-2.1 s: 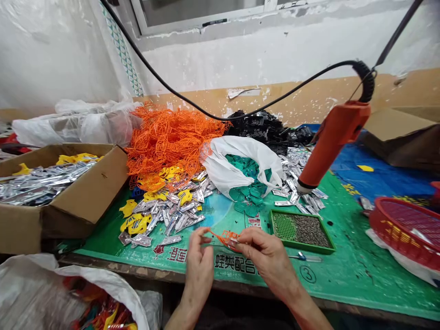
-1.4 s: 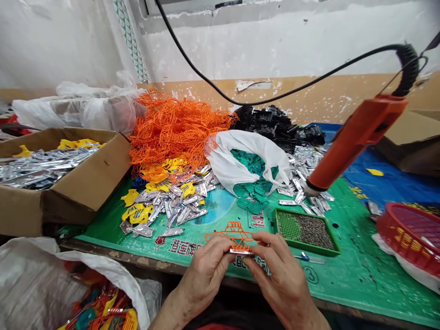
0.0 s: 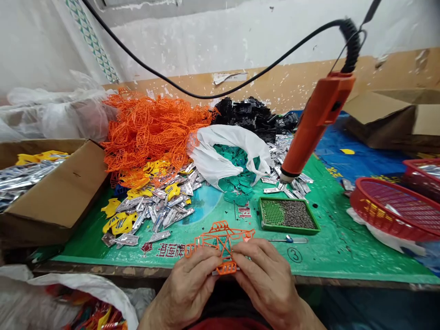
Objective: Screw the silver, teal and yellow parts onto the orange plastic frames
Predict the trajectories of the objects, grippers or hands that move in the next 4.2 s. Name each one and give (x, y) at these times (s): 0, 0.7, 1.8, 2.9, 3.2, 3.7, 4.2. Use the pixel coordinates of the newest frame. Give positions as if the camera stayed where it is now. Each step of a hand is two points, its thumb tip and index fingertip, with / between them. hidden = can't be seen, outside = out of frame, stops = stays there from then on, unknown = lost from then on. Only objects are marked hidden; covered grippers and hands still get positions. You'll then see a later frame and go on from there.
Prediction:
orange plastic frame with teal insert: (222, 245) (225, 245) (215, 251) (232, 245) (239, 240) stops
silver plastic part: (225, 267) (226, 263) (219, 269) (230, 239) (236, 236) stops
orange electric screwdriver: (314, 126) (314, 126) (314, 126) (314, 127) (308, 158) (303, 164) (302, 165)
left hand: (213, 271)/(227, 265) (211, 274)/(219, 271) (215, 271)/(223, 288) (233, 245)/(238, 248) (240, 242)/(244, 246) stops
right hand: (239, 262)/(233, 261) (242, 268)/(234, 262) (219, 272)/(226, 276) (284, 145)/(295, 133) (277, 171)/(283, 163) (270, 176)/(279, 164) (269, 178)/(278, 168)

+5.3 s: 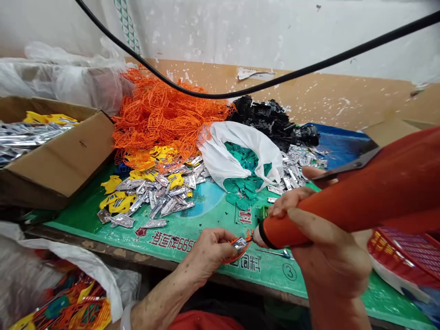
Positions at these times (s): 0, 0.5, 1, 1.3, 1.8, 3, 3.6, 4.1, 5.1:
orange plastic frame with teal insert: (239, 251) (236, 254) (237, 255) (235, 256) (233, 248) (235, 231) (237, 235) (237, 231) (236, 238)
silver plastic part: (239, 244) (239, 244) (239, 245) (237, 245) (233, 238) (228, 226) (230, 230) (232, 230) (234, 230)
orange electric screwdriver: (364, 197) (346, 197) (337, 200) (332, 205) (370, 204) (329, 189) (325, 188) (370, 180) (342, 188)
left hand: (240, 253)/(243, 248) (242, 253)/(241, 249) (242, 253)/(240, 248) (238, 253)/(237, 249) (237, 248)/(235, 243) (235, 231)/(230, 232) (234, 234)/(229, 236) (233, 234)/(232, 234) (235, 233)/(235, 233)
right hand: (291, 205)/(318, 177) (271, 207)/(283, 192) (269, 212)/(274, 213) (262, 216)/(272, 201) (291, 209)/(311, 178) (283, 194)/(293, 193) (281, 194)/(291, 191) (314, 186)/(327, 176) (269, 207)/(287, 184)

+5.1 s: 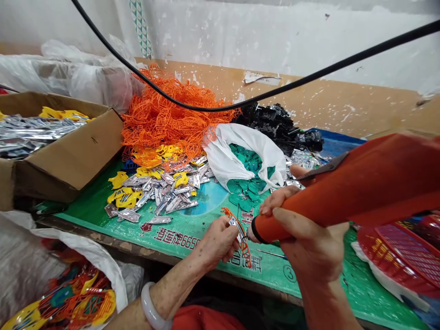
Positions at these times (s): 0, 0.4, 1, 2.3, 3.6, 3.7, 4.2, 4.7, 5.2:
orange plastic frame with teal insert: (239, 237) (241, 239) (241, 240) (223, 222) (232, 229) (232, 229) (234, 231) stops
silver plastic part: (237, 229) (239, 230) (238, 230) (225, 224) (228, 222) stops
orange electric screwdriver: (347, 191) (345, 191) (343, 192) (365, 183) (348, 184) (349, 187) (345, 186) (341, 188) (336, 190)
left hand: (238, 232)/(238, 232) (243, 232)/(241, 231) (243, 230)/(239, 230) (228, 230)/(224, 211) (237, 237)/(243, 238) (237, 236)/(242, 238) (239, 239)/(244, 237) (237, 237)/(240, 236) (240, 236)/(238, 235)
right hand: (275, 207)/(293, 186) (273, 207)/(280, 198) (274, 208)/(277, 196) (290, 196)/(313, 168) (287, 197)/(301, 175) (288, 198)/(303, 175) (287, 198)/(302, 172) (288, 200)/(303, 177) (286, 198)/(301, 177)

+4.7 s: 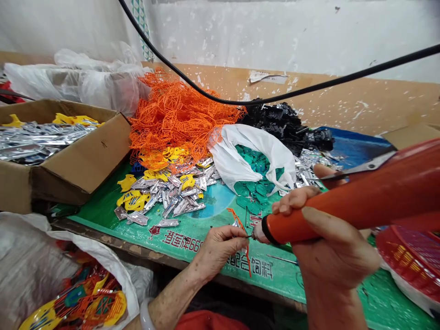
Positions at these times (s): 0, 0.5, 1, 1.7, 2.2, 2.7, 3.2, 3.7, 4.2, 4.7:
silver plastic part: (238, 226) (238, 227) (237, 228) (239, 229) (243, 242) stops
orange electric screwdriver: (370, 195) (364, 197) (364, 196) (364, 194) (370, 195) (367, 195) (357, 196) stops
left hand: (248, 242)/(251, 241) (251, 241)/(248, 240) (250, 244)/(252, 242) (249, 244)/(254, 245) (242, 233)/(249, 234) (245, 238)/(250, 228) (247, 238)/(251, 229) (247, 238)/(251, 229) (244, 237)/(249, 229) (243, 235)/(249, 228)
right hand: (307, 206)/(323, 182) (304, 204)/(321, 182) (303, 206)/(320, 181) (302, 206)/(319, 178) (302, 207)/(319, 181) (285, 213)/(297, 199) (278, 212)/(289, 209) (282, 208)/(292, 202) (286, 207)/(307, 174) (285, 205)/(298, 202)

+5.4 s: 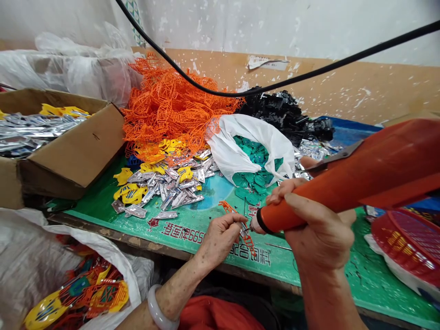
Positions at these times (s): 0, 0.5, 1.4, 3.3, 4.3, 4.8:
orange plastic frame with teal insert: (242, 232) (241, 233) (241, 240) (240, 243) (235, 231) (226, 230)
silver plastic part: (243, 232) (242, 233) (242, 234) (241, 239) (233, 228) hidden
orange electric screwdriver: (357, 179) (364, 178) hidden hidden (383, 169) (436, 92)
left hand: (240, 225)/(248, 223) (239, 225)/(247, 223) (241, 228)/(247, 227) (241, 236)/(246, 235) (239, 231)/(240, 225) (223, 210)/(225, 214)
right hand: (286, 191)/(302, 184) (292, 195)/(311, 172) (285, 202)/(303, 172) unknown

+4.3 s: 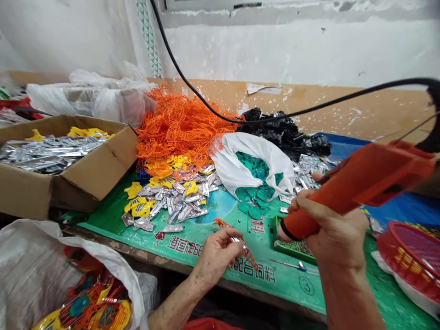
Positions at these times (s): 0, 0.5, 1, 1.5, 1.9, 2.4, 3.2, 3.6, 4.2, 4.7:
orange plastic frame with teal insert: (239, 245) (230, 244) (229, 247) (221, 253) (207, 243) (204, 230) (206, 235) (219, 236) (214, 233) (206, 229)
orange electric screwdriver: (351, 188) (382, 132) stops
silver plastic part: hidden hidden hidden hidden (200, 209) (208, 211) (225, 229) (228, 238) (236, 236) (231, 235)
left hand: (243, 244)/(244, 239) (227, 224)/(229, 227) (230, 225)/(233, 238) (227, 252)/(228, 234) (200, 244)/(205, 236) (214, 258)/(217, 247) (213, 238)/(220, 229) (229, 241)/(236, 232) (212, 230)/(216, 220) (205, 228)/(208, 220)
right hand: (300, 194)/(309, 190) (270, 243)/(269, 228) (240, 246)/(239, 228) (222, 230)/(225, 235) (201, 208)/(202, 205) (209, 213)/(209, 212) (227, 232)/(224, 223) (225, 235)/(231, 225) (235, 229)/(239, 223) (230, 228)/(236, 223)

